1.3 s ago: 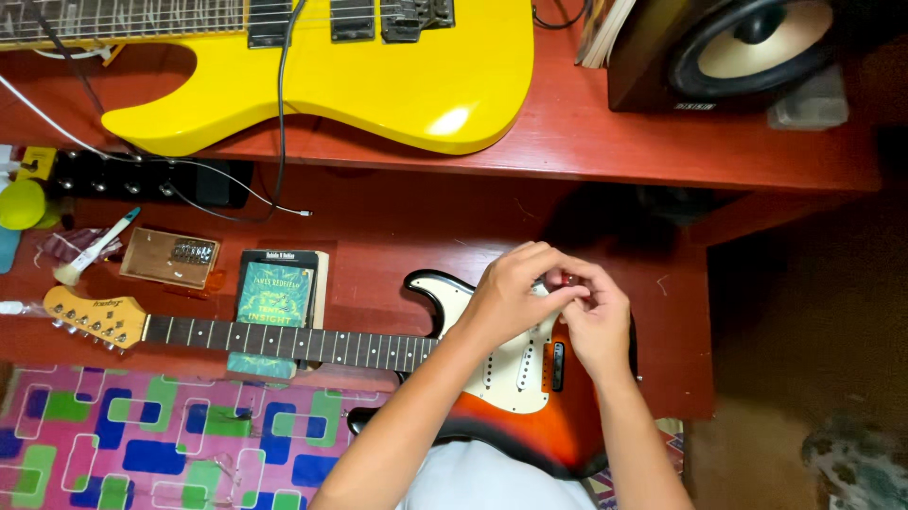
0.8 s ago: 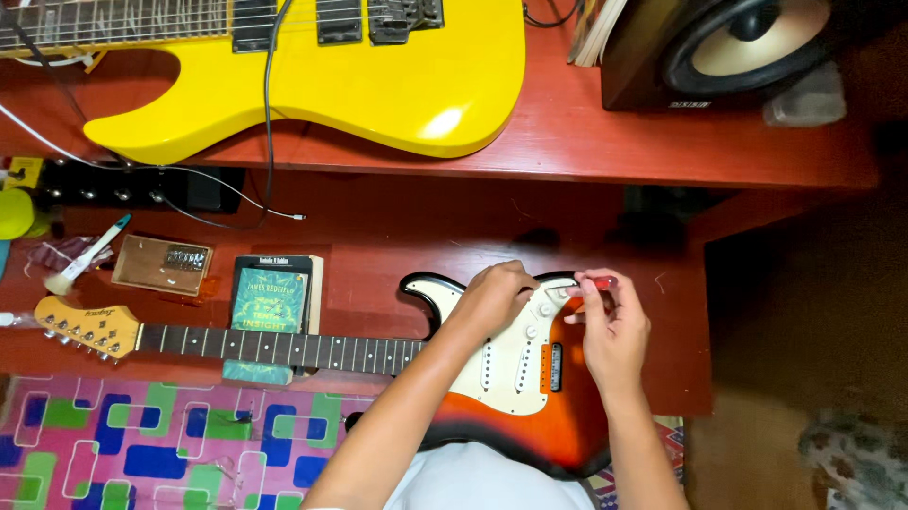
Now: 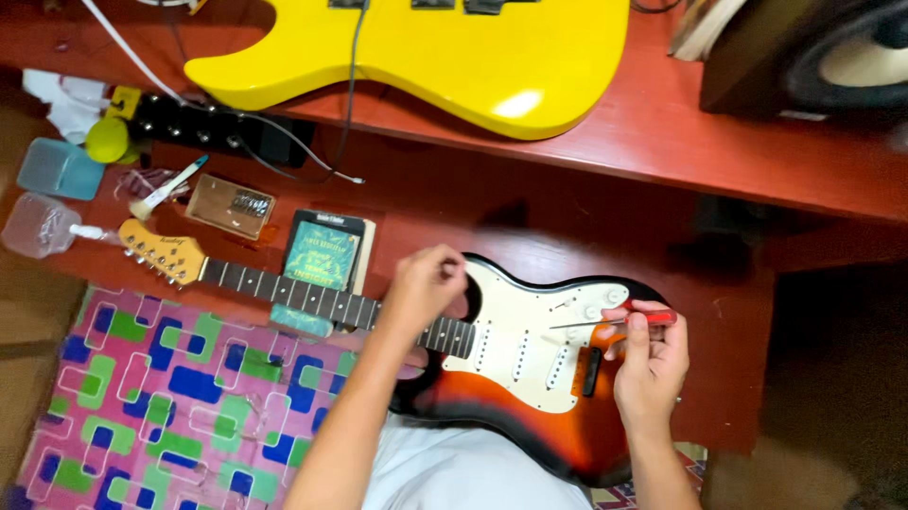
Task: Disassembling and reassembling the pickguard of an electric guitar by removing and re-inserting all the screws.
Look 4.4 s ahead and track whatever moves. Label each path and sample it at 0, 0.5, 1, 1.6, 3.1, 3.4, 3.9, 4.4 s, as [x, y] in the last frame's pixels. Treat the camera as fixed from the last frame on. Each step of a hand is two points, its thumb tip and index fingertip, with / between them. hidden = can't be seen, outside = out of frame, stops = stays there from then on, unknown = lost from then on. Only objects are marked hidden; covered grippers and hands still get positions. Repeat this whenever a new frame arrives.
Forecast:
red-handled screwdriver: [624, 320] [505, 351] [479, 409] [549, 442] [549, 430] [550, 432] [546, 413] [537, 419]
left hand: [455, 273]/[461, 270] [320, 253]/[327, 243] [316, 258]/[326, 254] [467, 399]/[483, 378] [479, 407]/[501, 389] [480, 408]/[502, 390] [495, 404]/[505, 389] [499, 397]/[504, 389]
right hand: [639, 316]/[636, 309] [510, 350]/[513, 346] [481, 409]/[493, 395] [559, 443]/[557, 431] [552, 431]/[548, 422] [551, 427]/[549, 421] [546, 414]/[552, 404] [532, 416]/[542, 406]

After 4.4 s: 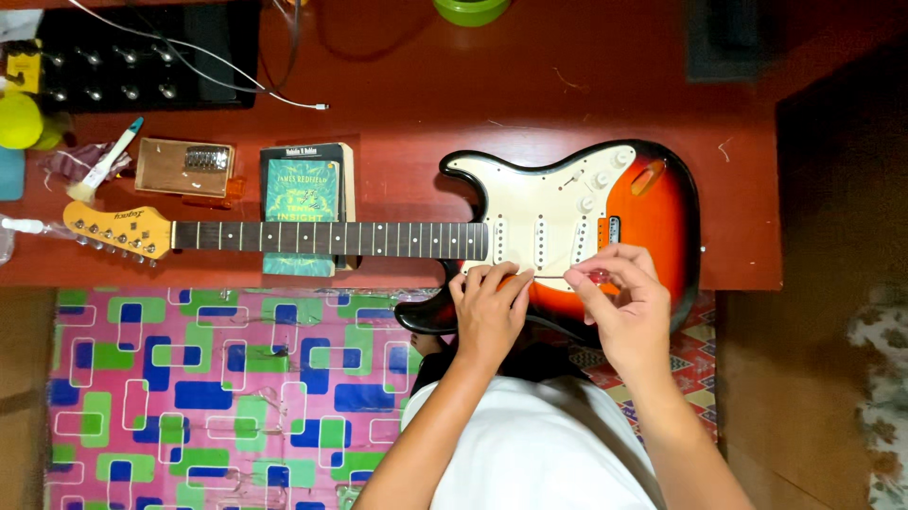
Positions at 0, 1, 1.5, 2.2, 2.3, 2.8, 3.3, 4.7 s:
red-handled screwdriver: [582, 276] [576, 258] [588, 277] [579, 265] [580, 261] [607, 263] [626, 277] [629, 260]
right hand: [576, 274]/[583, 262] [583, 265]/[587, 233] [592, 279]/[596, 269] [584, 267]/[585, 244] [585, 260]/[583, 236] [618, 260]/[615, 245] [654, 269]/[651, 256] [653, 250]/[651, 232]

